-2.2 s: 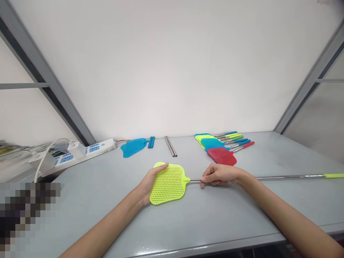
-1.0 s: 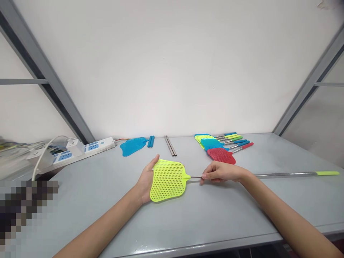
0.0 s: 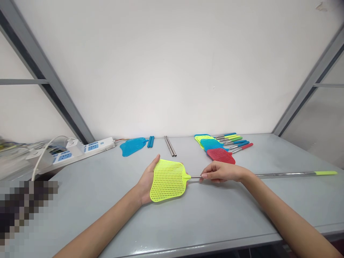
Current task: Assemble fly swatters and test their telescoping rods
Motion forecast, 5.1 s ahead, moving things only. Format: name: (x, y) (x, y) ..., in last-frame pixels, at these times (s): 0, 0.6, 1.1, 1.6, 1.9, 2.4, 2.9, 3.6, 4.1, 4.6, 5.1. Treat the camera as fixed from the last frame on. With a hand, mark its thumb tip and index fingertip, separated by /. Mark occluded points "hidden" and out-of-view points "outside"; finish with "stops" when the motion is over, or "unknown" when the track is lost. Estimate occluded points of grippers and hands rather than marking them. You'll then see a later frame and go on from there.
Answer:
left hand: (163, 156)/(183, 166) (165, 158)/(178, 168) (164, 158)/(173, 167) (165, 160)/(174, 170) (166, 161)/(178, 169) (166, 159)/(184, 170) (166, 159)/(183, 170) (166, 159)/(185, 170) (166, 160)/(184, 169) (165, 160)/(182, 166) (165, 161)/(181, 167)
right hand: (204, 178)/(202, 184) (204, 178)/(202, 183) (208, 177)/(209, 184) (207, 178)/(208, 186) stops

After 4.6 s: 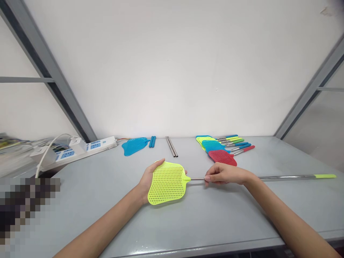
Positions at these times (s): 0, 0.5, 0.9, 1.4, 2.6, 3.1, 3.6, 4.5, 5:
lime green telescoping fly swatter: (168, 183) (168, 183) (168, 184) (168, 183) (170, 188) (174, 190) (176, 187) (169, 183) (169, 185)
left hand: (167, 160)/(184, 167) (167, 161)/(183, 167) (168, 161)/(183, 167) (167, 161)/(182, 167) (171, 166)/(184, 168) (175, 167)/(189, 173) (175, 167)/(183, 173) (169, 163)/(177, 169) (167, 162)/(179, 169)
right hand: (207, 180)/(208, 188) (206, 180)/(208, 189) (206, 180)/(208, 190) (207, 180)/(208, 189) (202, 182)/(210, 193) (195, 184)/(205, 196) (198, 182)/(200, 195) (209, 182)/(212, 191) (207, 181)/(212, 191)

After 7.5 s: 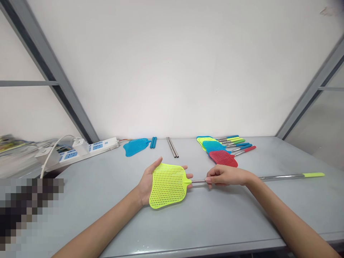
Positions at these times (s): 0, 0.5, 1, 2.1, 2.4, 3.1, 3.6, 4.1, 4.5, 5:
lime green telescoping fly swatter: (169, 186) (169, 186) (169, 185) (169, 184) (171, 185) (173, 190) (172, 186) (157, 172) (156, 175) (160, 179)
left hand: (163, 158)/(187, 168) (164, 158)/(187, 169) (165, 158)/(187, 168) (164, 157)/(187, 165) (168, 165)/(186, 169) (173, 170)/(182, 176) (173, 167)/(174, 176) (158, 154)/(158, 160) (159, 154)/(163, 160) (161, 158)/(167, 162)

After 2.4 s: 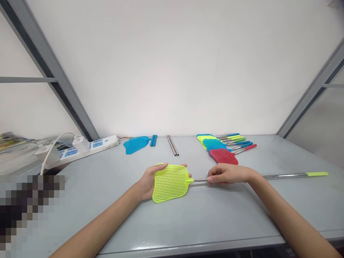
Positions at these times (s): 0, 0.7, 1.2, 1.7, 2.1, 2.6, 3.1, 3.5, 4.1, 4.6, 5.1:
lime green telescoping fly swatter: (171, 183) (173, 188) (172, 184) (157, 170) (156, 173) (160, 177) (161, 178) (161, 177) (161, 177) (161, 174) (159, 174)
left hand: (169, 163)/(187, 167) (173, 168)/(182, 174) (173, 165)/(174, 174) (158, 152)/(158, 158) (159, 152)/(164, 158) (162, 156)/(167, 160) (162, 158)/(168, 161) (162, 159)/(168, 161) (162, 156)/(165, 161) (162, 154)/(159, 162) (161, 154)/(160, 160)
right hand: (210, 181)/(213, 188) (210, 182)/(213, 189) (209, 179)/(213, 188) (209, 173)/(213, 182) (209, 174)/(212, 183) (207, 175)/(213, 184) (207, 178)/(211, 184) (206, 177)/(209, 184) (205, 175)/(209, 184) (208, 172)/(212, 181) (216, 173)/(224, 180)

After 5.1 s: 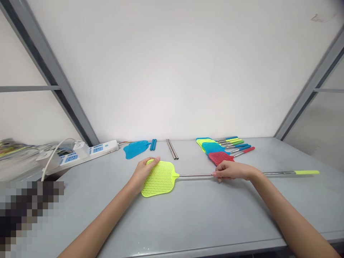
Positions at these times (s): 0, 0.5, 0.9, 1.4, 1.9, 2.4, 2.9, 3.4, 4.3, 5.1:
lime green telescoping fly swatter: (160, 178) (162, 164) (163, 164) (162, 163) (158, 168) (155, 173) (152, 169) (153, 172) (157, 174) (161, 177)
left hand: (161, 158)/(160, 164) (159, 158)/(160, 161) (157, 159)/(158, 160) (155, 158)/(156, 161) (162, 162)/(151, 150) (157, 157)/(149, 156) (146, 153)/(146, 156) (145, 156)/(147, 159) (146, 159)/(149, 161) (151, 161)/(154, 165)
right hand: (215, 176)/(223, 183) (213, 168)/(219, 175) (212, 167)/(217, 176) (212, 169)/(215, 176) (208, 173)/(216, 179) (206, 178)/(215, 185) (210, 173)/(214, 179) (207, 174)/(218, 183) (208, 177)/(218, 183) (207, 178)/(218, 184)

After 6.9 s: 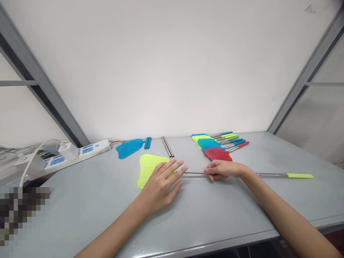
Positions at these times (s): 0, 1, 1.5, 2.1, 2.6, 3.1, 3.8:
lime green telescoping fly swatter: (153, 171) (145, 179) (144, 182) (142, 187) (144, 189) (144, 190) (148, 192)
left hand: (178, 183)/(188, 169) (178, 179)/(175, 185) (177, 181)/(171, 190) (176, 186)/(170, 196) (178, 189)/(174, 199) (180, 192)/(177, 201) (186, 195)/(181, 204)
right hand: (205, 172)/(215, 182) (213, 182)/(218, 184) (213, 177)/(220, 183) (208, 180)/(219, 187) (205, 186)/(216, 193) (203, 189)/(215, 196) (199, 193)/(210, 200)

